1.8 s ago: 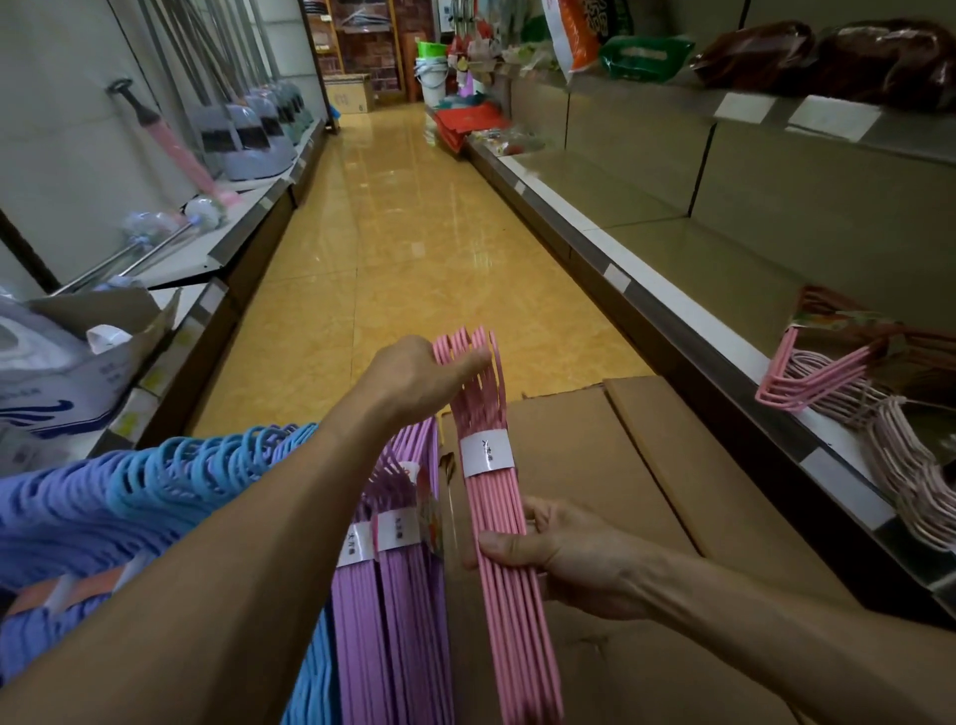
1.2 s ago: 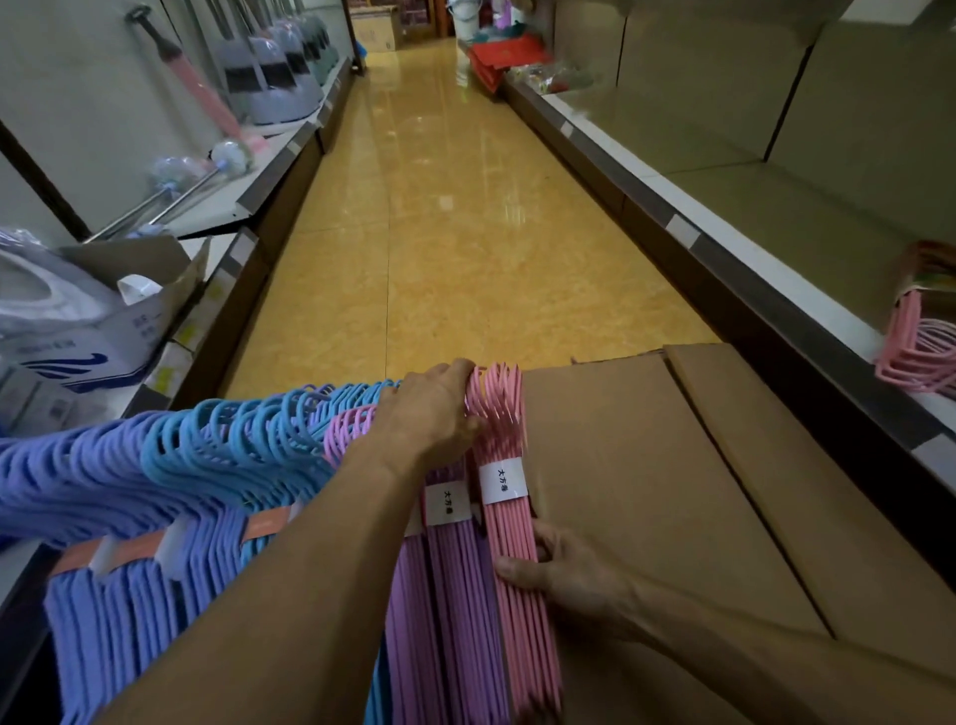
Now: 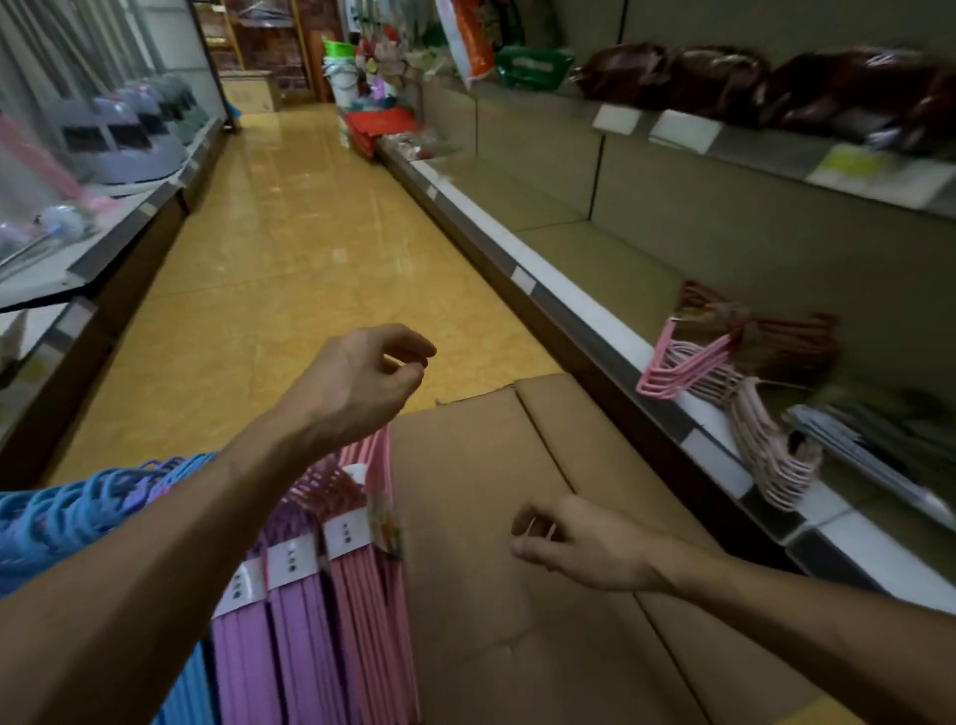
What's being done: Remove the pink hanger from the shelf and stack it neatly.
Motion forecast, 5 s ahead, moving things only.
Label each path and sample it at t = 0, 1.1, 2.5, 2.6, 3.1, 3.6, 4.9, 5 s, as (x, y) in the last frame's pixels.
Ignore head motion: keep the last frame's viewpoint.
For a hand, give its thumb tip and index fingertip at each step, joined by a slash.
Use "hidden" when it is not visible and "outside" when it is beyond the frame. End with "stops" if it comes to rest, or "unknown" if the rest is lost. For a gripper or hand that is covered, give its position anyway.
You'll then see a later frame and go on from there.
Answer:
pink hanger bundle: (724, 344) (697, 344) (571, 318) (526, 326) (410, 360) (411, 354) (441, 416) (440, 415)
left hand: (418, 357)/(440, 343) (611, 315)/(635, 304) (487, 313)/(478, 309) (468, 306)/(449, 318) (277, 260)/(298, 300) (259, 261)/(291, 277) (514, 271)/(481, 254) (512, 288)/(468, 252)
right hand: (508, 539)/(509, 531) (659, 335)/(644, 354) (642, 409)/(639, 391) (619, 427)/(603, 405) (576, 525)/(531, 484) (505, 434)/(517, 440) (453, 448)/(461, 454) (446, 450)/(452, 454)

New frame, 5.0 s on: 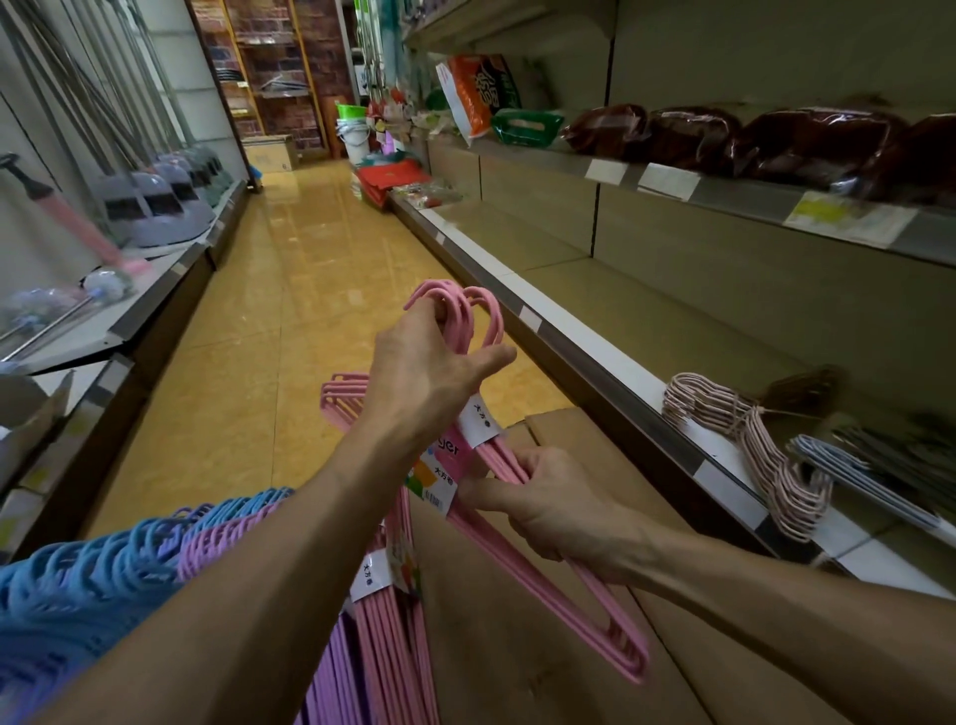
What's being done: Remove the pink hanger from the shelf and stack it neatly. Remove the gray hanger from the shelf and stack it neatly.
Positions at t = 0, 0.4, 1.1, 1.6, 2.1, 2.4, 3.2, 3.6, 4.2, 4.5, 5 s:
pink hanger bundle: (456, 456) (484, 466) (478, 491) (463, 547) (433, 585) stops
left hand: (516, 340)/(475, 308) (486, 340)/(465, 320) (466, 319)/(468, 363) (435, 427)/(419, 390) (397, 484)/(379, 449) (390, 485)/(373, 454) (464, 390)/(465, 395) (571, 380)/(581, 387) (776, 381)/(795, 383) (819, 402)/(845, 412) (817, 409)/(836, 423)
right hand: (461, 491)/(468, 495) (460, 497)/(453, 501) (464, 551)/(445, 536) (452, 608)/(443, 593) (434, 635)/(427, 628) (421, 632)/(418, 624) (522, 614)/(521, 605) (669, 575)/(664, 580) outside outside outside

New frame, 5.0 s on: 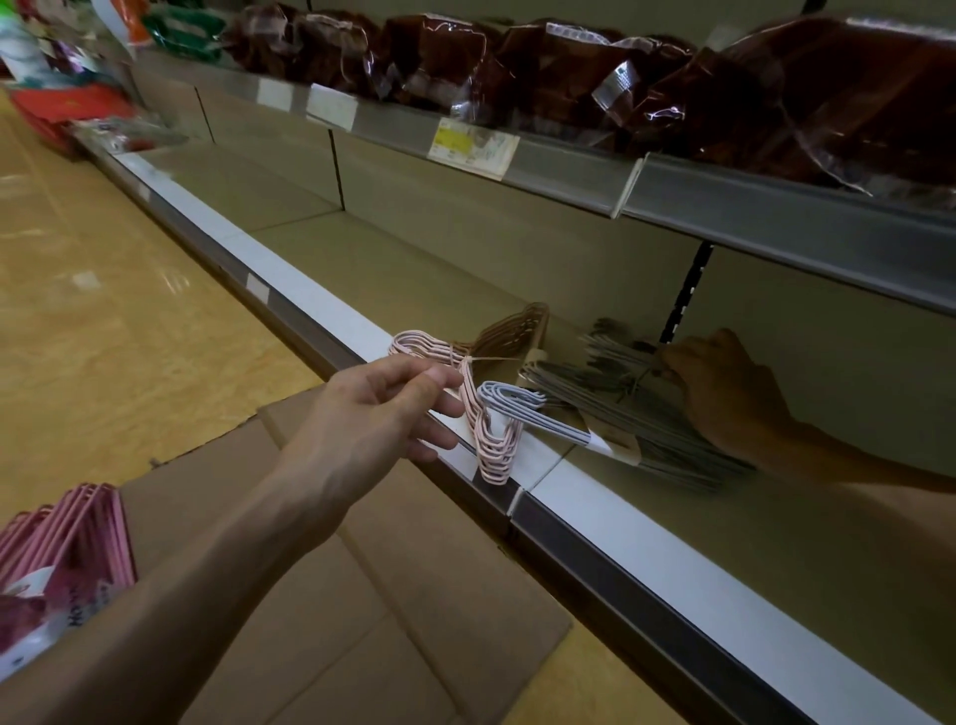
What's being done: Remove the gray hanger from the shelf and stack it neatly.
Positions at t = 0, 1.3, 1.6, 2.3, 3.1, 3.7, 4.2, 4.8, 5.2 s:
gray hanger bundle with label: (680, 377) (162, 458) (103, 516) (81, 601) (168, 591) (82, 653) (115, 627) stops
left hand: (443, 366)/(467, 376) (104, 457)/(119, 469) outside outside outside outside outside (78, 380)/(119, 375) (311, 361)/(334, 357)
right hand: (690, 381)/(662, 365) (197, 524)/(177, 450) (222, 398)/(240, 388) (154, 495)/(157, 561) (189, 569)/(191, 583) (64, 660)/(87, 609) (133, 636)/(159, 604) (317, 562)/(305, 560) (565, 391)/(551, 385)

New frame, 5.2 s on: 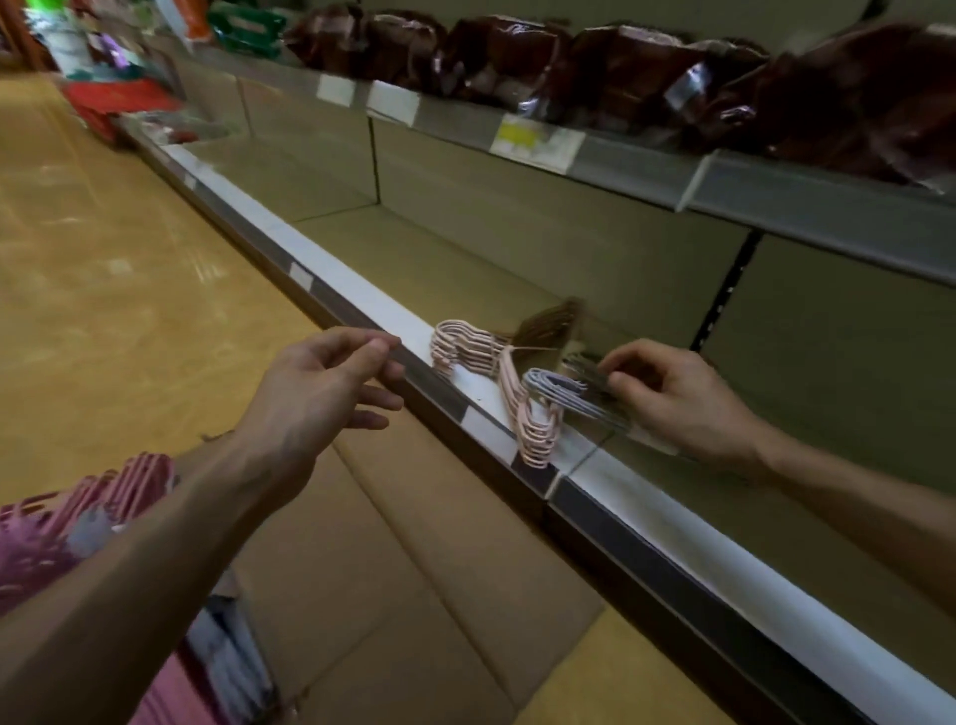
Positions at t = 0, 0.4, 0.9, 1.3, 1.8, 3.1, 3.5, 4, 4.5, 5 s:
gray hanger bundle without label: (620, 389) (620, 389) (665, 374) (599, 329) (365, 328) (88, 522) (198, 537) (199, 574) (196, 589) (239, 562)
left hand: (381, 338)/(399, 336) (535, 347)/(553, 347) (531, 353)/(548, 354) (469, 304)/(459, 330) (148, 258)/(206, 287) outside outside outside outside/(17, 418) (55, 396)/(88, 386)
right hand: (611, 377)/(596, 371) (661, 418)/(682, 358) (660, 413)/(683, 352) (585, 393)/(611, 299) (354, 404)/(413, 277) (233, 462)/(223, 462) (243, 556)/(230, 510) (213, 580)/(223, 532) (194, 589)/(197, 561) (270, 568)/(272, 545)

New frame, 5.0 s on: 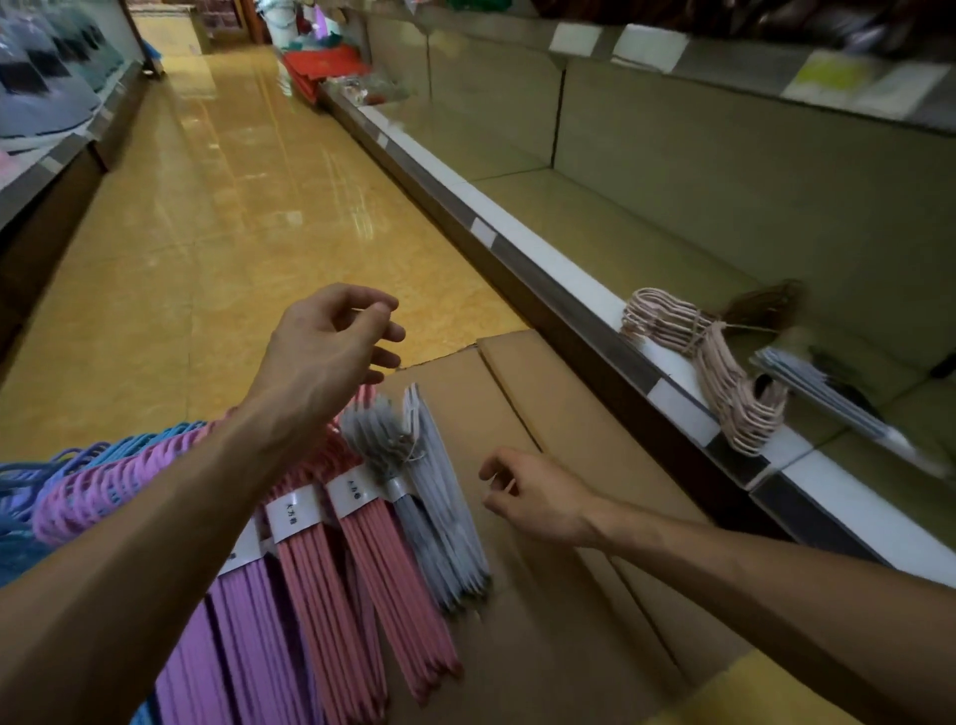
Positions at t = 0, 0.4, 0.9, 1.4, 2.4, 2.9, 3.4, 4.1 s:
gray hanger bundle with label: (859, 416) (859, 416) (859, 416) (884, 420) (668, 299) (485, 345) (449, 351) (515, 380)
left hand: (380, 301)/(396, 297) (545, 297)/(559, 292) (719, 339)/(723, 333) (809, 356)/(765, 329) (548, 148)/(563, 189) (278, 138)/(353, 196) (217, 163)/(314, 202) (316, 225)/(350, 241)
right hand: (481, 487)/(477, 468) (668, 448)/(648, 435) (891, 483)/(937, 383) (894, 484)/(917, 393) (652, 378)/(687, 290) (569, 319)/(532, 380) (523, 351)/(527, 397) (536, 403)/(519, 416)

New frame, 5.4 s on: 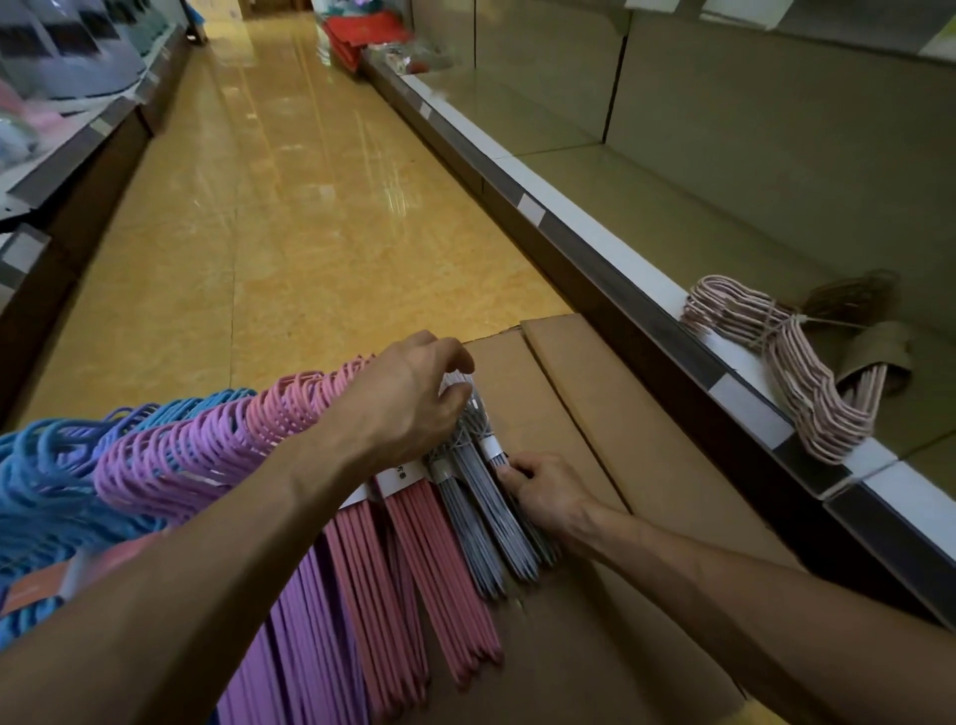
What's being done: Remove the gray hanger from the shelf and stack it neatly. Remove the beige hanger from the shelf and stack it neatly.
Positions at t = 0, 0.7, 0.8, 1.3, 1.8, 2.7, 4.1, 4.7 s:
beige hanger bundle: (799, 344) (799, 344) (799, 344) (801, 346) (811, 349) (663, 357) (602, 248) (606, 363)
left hand: (474, 373)/(472, 350) (584, 337)/(592, 327) (604, 340)/(612, 329) (637, 346)/(644, 337) (628, 348)/(636, 340) (618, 410)/(702, 245) (526, 114)/(463, 91) (602, 203)/(536, 211)
right hand: (495, 464)/(490, 481) (713, 396)/(702, 386) (759, 361)/(755, 348) (789, 356)/(799, 363) (814, 371)/(812, 368) (695, 385)/(676, 376) (537, 316)/(565, 257) (591, 367)/(577, 346)

